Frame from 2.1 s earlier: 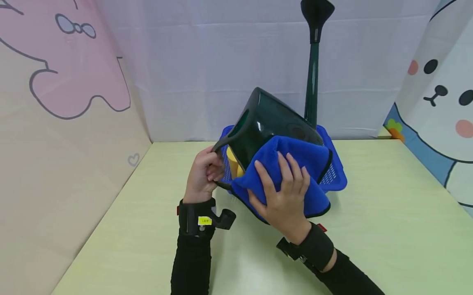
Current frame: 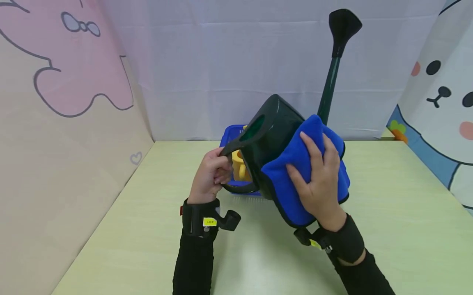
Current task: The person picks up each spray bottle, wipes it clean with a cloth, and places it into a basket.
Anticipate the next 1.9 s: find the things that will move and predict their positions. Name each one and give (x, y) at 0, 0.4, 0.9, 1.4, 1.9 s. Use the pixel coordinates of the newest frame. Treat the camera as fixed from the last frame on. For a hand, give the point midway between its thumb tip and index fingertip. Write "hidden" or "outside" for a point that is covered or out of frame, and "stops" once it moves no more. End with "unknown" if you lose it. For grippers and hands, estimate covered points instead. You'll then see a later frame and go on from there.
dark green watering can: (271, 139) (273, 149) (275, 129) (278, 135) (279, 151)
blue cloth with black trim: (306, 169) (311, 167) (293, 178) (303, 174) (315, 168)
right hand: (296, 152) (307, 145) (263, 176) (284, 162) (311, 146)

